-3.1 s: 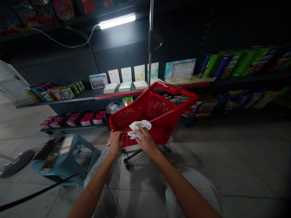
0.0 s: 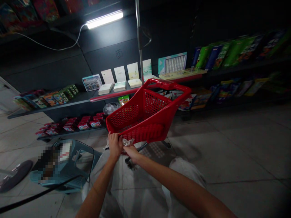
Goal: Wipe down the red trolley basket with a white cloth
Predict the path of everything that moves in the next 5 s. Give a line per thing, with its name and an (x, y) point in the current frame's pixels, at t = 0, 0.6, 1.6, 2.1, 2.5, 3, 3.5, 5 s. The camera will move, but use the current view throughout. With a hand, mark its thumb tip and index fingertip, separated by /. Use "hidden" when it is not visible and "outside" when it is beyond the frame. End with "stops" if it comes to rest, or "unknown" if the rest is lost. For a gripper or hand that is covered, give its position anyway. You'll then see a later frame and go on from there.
red shopping trolley: (143, 115) (143, 115) (142, 115) (140, 115) (141, 115) (139, 115) (137, 115) (136, 114)
white cloth: (128, 142) (127, 130) (171, 111) (170, 111) (169, 111) (167, 112) (162, 114) (154, 132)
left hand: (121, 137)/(122, 136) (120, 138)/(123, 138) (115, 135)/(118, 133) (115, 131)/(116, 128) (119, 132)/(118, 130) (115, 130)/(113, 127) (112, 128)/(110, 126) (111, 127)/(107, 121)
right hand: (120, 145)/(122, 142) (125, 135)/(123, 131) (174, 111)/(175, 108) (173, 111)/(174, 110) unknown

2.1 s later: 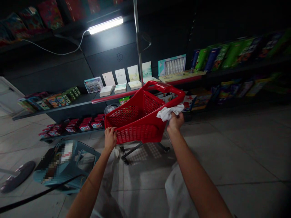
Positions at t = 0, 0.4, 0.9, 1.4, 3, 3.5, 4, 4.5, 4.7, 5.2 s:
white cloth: (170, 112) (168, 113) (166, 113) (161, 115) (154, 133) (149, 140) (143, 134) (145, 121) (148, 121) (152, 120)
left hand: (116, 131)/(117, 129) (120, 132)/(118, 131) (116, 131)/(114, 128) (113, 129)/(111, 127) (112, 128)/(108, 122) stops

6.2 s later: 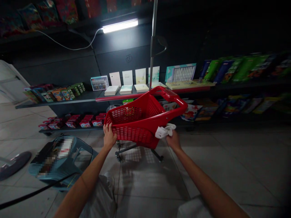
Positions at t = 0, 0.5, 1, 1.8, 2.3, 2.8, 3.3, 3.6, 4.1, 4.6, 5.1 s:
white cloth: (165, 131) (160, 134) (188, 117) (183, 119) (190, 119) (197, 118) (195, 109) (184, 104) (161, 107) (141, 113) (158, 110)
left hand: (115, 131)/(112, 123) (116, 130)/(112, 121) (121, 133)/(119, 121) (123, 132)/(121, 123) (121, 131)/(120, 123) (118, 131)/(117, 123) (118, 132)/(118, 122) (120, 132)/(119, 122) stops
right hand: (164, 133)/(165, 129) (161, 135)/(162, 132) (183, 117)/(193, 113) (175, 119)/(178, 117) (184, 120)/(191, 116) (193, 121)/(197, 117) (184, 118)/(187, 114) (175, 116)/(174, 112) (159, 116)/(155, 116) (146, 120)/(139, 119) (158, 114)/(155, 110)

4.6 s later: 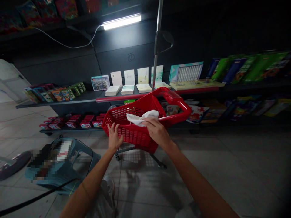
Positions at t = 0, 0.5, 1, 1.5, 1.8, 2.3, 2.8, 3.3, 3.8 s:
red shopping trolley: (141, 122) (142, 121) (141, 122) (140, 123) (137, 125) (132, 126) (133, 127) (138, 128) (143, 128)
white cloth: (143, 118) (161, 115) (164, 116) (160, 120) (151, 124) (143, 128) (147, 130) (154, 125) (162, 119)
left hand: (121, 135)/(119, 124) (121, 137)/(120, 126) (120, 137)/(119, 126) (121, 137)/(118, 124) (139, 142)/(134, 127) (144, 142)/(135, 129) (141, 146)/(132, 133) (138, 149)/(130, 135) (138, 149)/(131, 132)
right hand: (148, 126)/(140, 124) (161, 119)/(159, 115) (169, 118)/(166, 114) (163, 123)/(161, 120) (154, 130)/(151, 126) (145, 135)/(142, 131) (155, 134)/(148, 130) (162, 129)/(156, 123) (171, 123)/(164, 118)

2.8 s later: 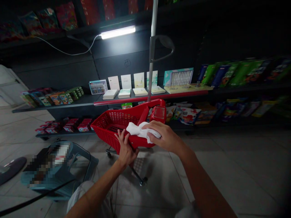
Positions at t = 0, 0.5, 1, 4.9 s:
red shopping trolley: (129, 128) (134, 129) (139, 129) (127, 133)
white cloth: (141, 130) (147, 126) (154, 120) (144, 120)
left hand: (137, 147)/(129, 134) (135, 149)/(126, 136) (135, 149)/(127, 133) (113, 149)/(102, 134)
right hand: (148, 133)/(142, 130) (155, 129)/(149, 123) (163, 124)/(156, 119) (133, 113)/(136, 110)

